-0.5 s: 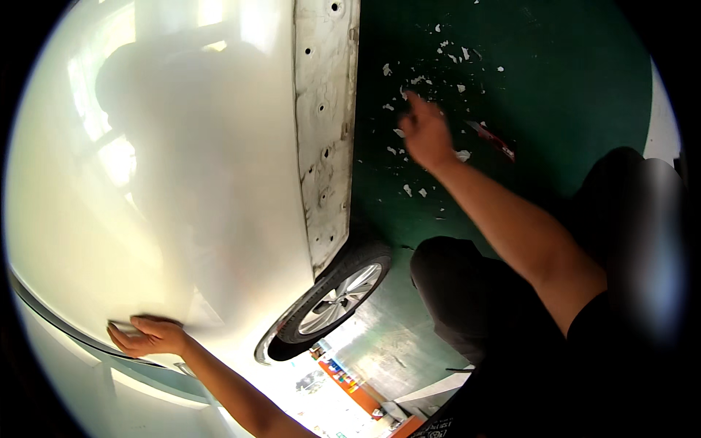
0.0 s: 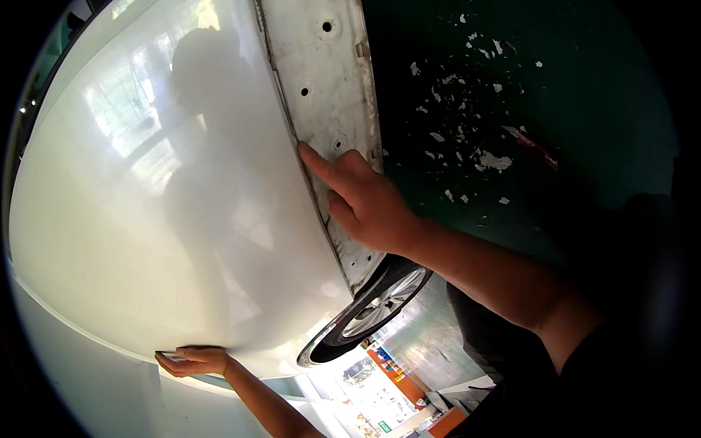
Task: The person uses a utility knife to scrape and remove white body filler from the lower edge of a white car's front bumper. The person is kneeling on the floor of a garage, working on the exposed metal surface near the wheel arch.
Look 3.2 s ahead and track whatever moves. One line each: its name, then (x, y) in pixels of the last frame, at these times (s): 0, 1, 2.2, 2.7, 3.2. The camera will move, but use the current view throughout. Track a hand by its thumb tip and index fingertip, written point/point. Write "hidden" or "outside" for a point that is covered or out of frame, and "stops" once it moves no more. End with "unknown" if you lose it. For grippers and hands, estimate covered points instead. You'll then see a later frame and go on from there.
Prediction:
right hand: (334, 200)/(305, 149) (348, 224)/(322, 201) (339, 238)/(348, 247) (319, 220)/(332, 249) (316, 213)/(329, 242)

